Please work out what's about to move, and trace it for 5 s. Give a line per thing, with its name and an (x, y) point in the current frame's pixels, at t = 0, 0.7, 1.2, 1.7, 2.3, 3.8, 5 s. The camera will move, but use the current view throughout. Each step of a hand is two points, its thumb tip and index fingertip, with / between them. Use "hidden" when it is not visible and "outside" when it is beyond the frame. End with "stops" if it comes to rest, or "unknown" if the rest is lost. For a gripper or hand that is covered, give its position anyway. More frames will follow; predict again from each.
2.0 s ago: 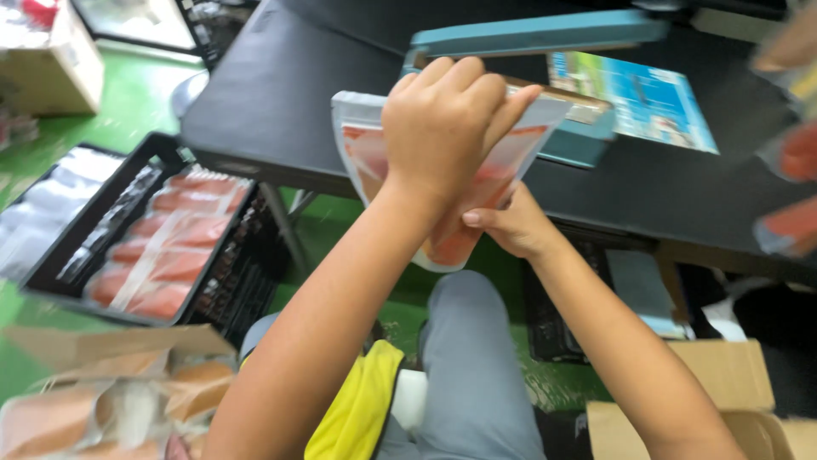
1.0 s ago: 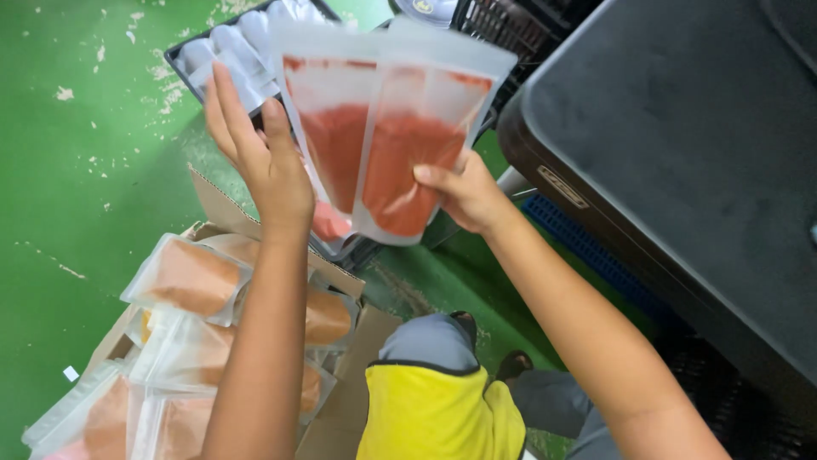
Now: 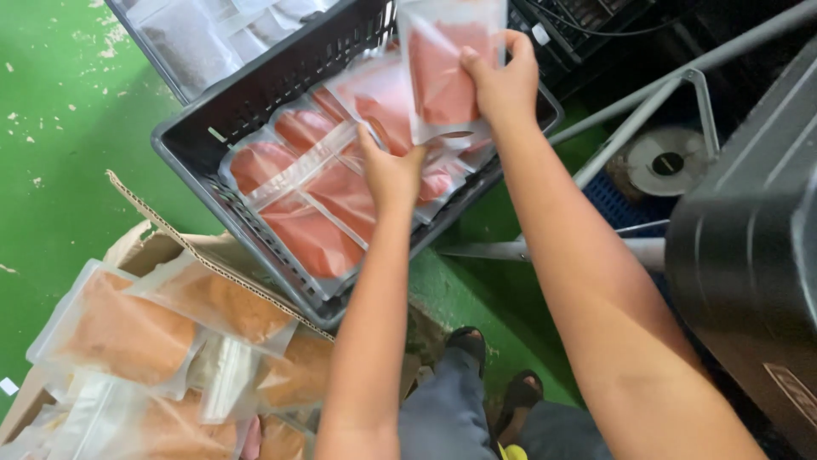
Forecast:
clear pouch of red powder: (380, 109) (398, 134) (400, 141) (403, 137) (401, 148) stops
clear pouch of red powder: (449, 64) (449, 77) (441, 103) (451, 105) (455, 139) stops
left hand: (434, 140)/(359, 123) (456, 157)/(435, 131) (448, 167)/(433, 138) (447, 171)/(439, 147) (418, 217)/(408, 187) unknown
right hand: (466, 52)/(491, 44) (472, 56)/(463, 36) (468, 109)/(484, 99) (463, 134)/(473, 123) (426, 195)/(420, 156) unknown

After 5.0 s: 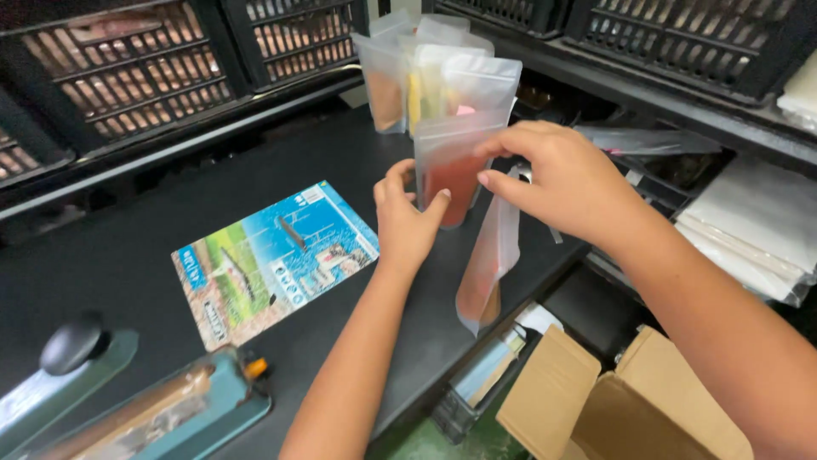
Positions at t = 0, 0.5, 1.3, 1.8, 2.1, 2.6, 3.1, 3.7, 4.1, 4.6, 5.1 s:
clear pouch of red powder: (453, 172) (457, 163) (422, 163) (246, 317) outside hidden hidden outside outside outside outside
left hand: (444, 197)/(415, 163) (462, 192)/(386, 148) (423, 209)/(402, 186) (312, 361)/(277, 333) outside outside outside outside outside outside outside
right hand: (486, 178)/(479, 159) (513, 134)/(493, 150) (526, 91)/(502, 89) (384, 273)/(353, 253) (218, 458)/(187, 384) outside unknown

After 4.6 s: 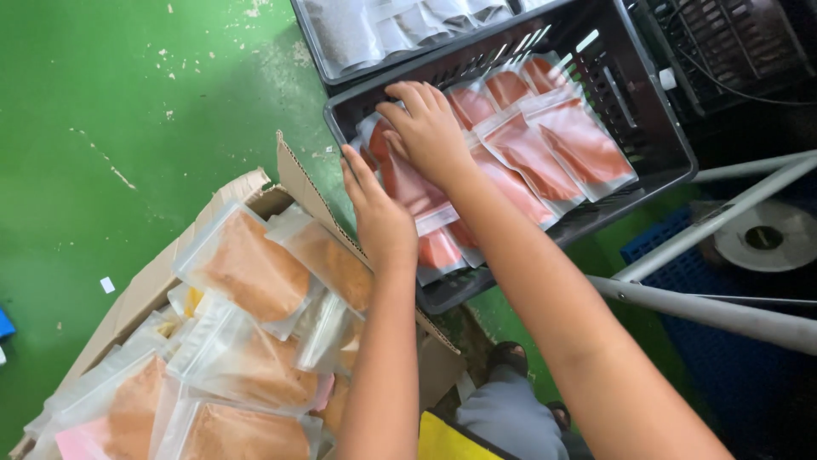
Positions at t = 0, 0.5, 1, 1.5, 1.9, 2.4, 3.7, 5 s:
clear pouch of red powder: (408, 172) (395, 159) (405, 158) (412, 171) stops
left hand: (375, 199)/(345, 151) (373, 187)/(345, 148) (376, 188)/(349, 146) (383, 179)/(378, 143) (525, 287)/(528, 239) outside unknown
right hand: (389, 133)/(382, 108) (372, 181)/(376, 122) (375, 201)/(386, 144) (524, 275)/(539, 217) (664, 379)/(684, 327) outside unknown

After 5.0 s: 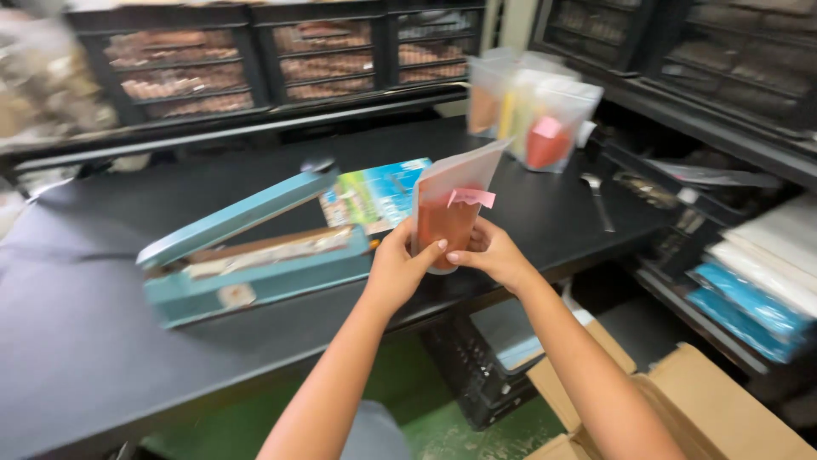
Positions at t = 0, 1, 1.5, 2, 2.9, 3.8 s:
red powder pouch with pink label: (452, 207) outside outside outside outside outside
left hand: (448, 242)/(433, 219) outside outside outside outside outside
right hand: (443, 258)/(449, 217) outside outside outside outside outside

